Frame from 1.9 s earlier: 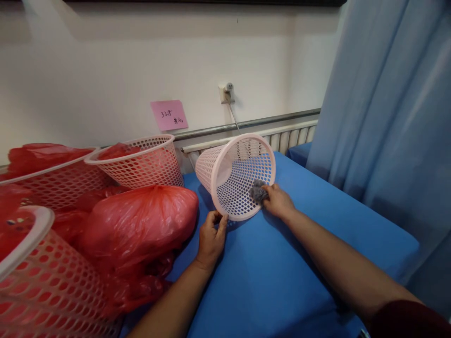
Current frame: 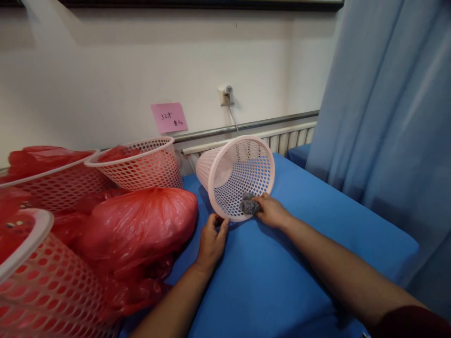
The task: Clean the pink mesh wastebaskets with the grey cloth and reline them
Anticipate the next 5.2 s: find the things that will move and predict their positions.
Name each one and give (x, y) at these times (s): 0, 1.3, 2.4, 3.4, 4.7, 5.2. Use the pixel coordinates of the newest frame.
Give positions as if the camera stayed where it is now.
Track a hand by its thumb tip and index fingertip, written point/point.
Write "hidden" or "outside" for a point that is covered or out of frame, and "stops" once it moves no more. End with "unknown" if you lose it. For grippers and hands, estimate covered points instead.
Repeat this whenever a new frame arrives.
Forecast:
pink mesh wastebasket: (236, 177) (228, 171) (233, 175) (236, 184) stops
grey cloth: (250, 205) (195, 224) (237, 232) (269, 198) (276, 204) (226, 252)
left hand: (228, 219)/(226, 217) (225, 216)/(226, 214) (218, 216)/(219, 224) (212, 211)/(212, 209) (211, 211)/(210, 201) unknown
right hand: (258, 211)/(251, 201) (216, 231)/(197, 225) (236, 229)/(233, 218) (281, 204)/(269, 199) (272, 192)/(268, 197) (227, 246)/(215, 230)

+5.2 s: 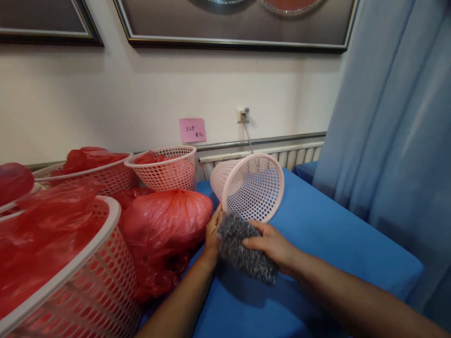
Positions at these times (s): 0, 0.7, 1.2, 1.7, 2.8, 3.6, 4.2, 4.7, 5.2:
pink mesh wastebasket: (250, 191) (249, 192) (248, 192) (256, 195) (257, 198) (248, 190) (260, 192) (260, 196) (256, 179)
grey cloth: (243, 247) (259, 230) (246, 175) (274, 216) (224, 175) (259, 252) (223, 196) (285, 214) (307, 221)
right hand: (245, 241)/(234, 227) (271, 234)/(262, 231) (248, 179)/(247, 172) (286, 226)/(278, 224) (241, 186)/(229, 173) (254, 242)/(251, 251) (242, 213)/(223, 197) (293, 225)/(286, 213) (306, 217)/(312, 208)

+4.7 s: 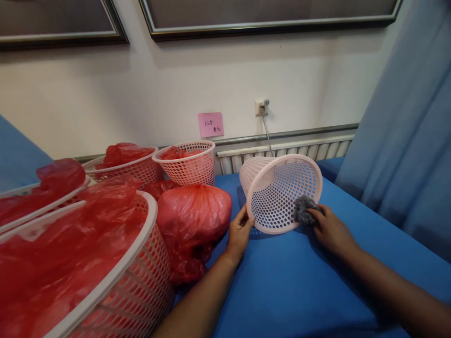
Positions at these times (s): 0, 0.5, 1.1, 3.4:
pink mesh wastebasket: (279, 192) (276, 175) (265, 179) (260, 181)
grey cloth: (304, 211) (326, 220) (299, 231) hidden
left hand: (255, 216)/(251, 203) (252, 200)/(246, 192) (238, 164)/(237, 163) (257, 249)/(259, 246)
right hand: (314, 223)/(306, 210) (328, 216)/(335, 207) (308, 236)/(303, 224) (158, 176)/(159, 175)

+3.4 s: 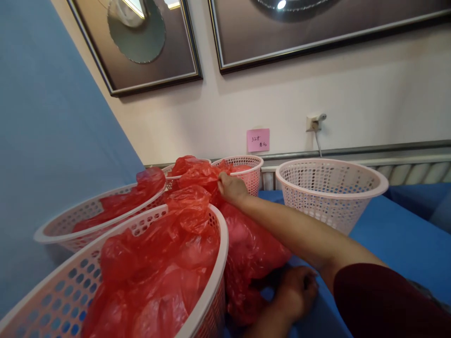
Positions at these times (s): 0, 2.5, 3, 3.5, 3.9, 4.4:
red plastic bag: (202, 178) hidden (262, 139) (271, 229) (304, 249) (323, 250)
left hand: (322, 287)/(323, 283) (312, 286)/(317, 277) unknown

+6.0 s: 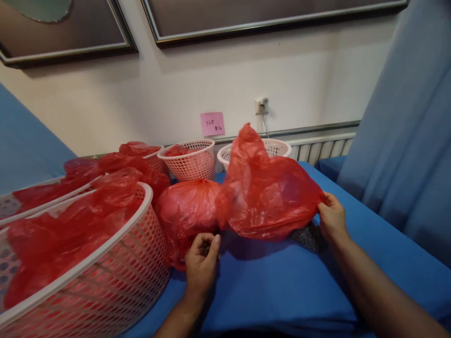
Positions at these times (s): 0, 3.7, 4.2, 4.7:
red plastic bag: (266, 192) (275, 236) (272, 239) (274, 234)
left hand: (219, 234)/(215, 242) (241, 246)/(251, 242) (218, 255)/(204, 233) (262, 280)/(271, 273)
right hand: (313, 202)/(316, 193) (348, 204)/(352, 206) (350, 205)/(353, 207) (289, 242)/(279, 228)

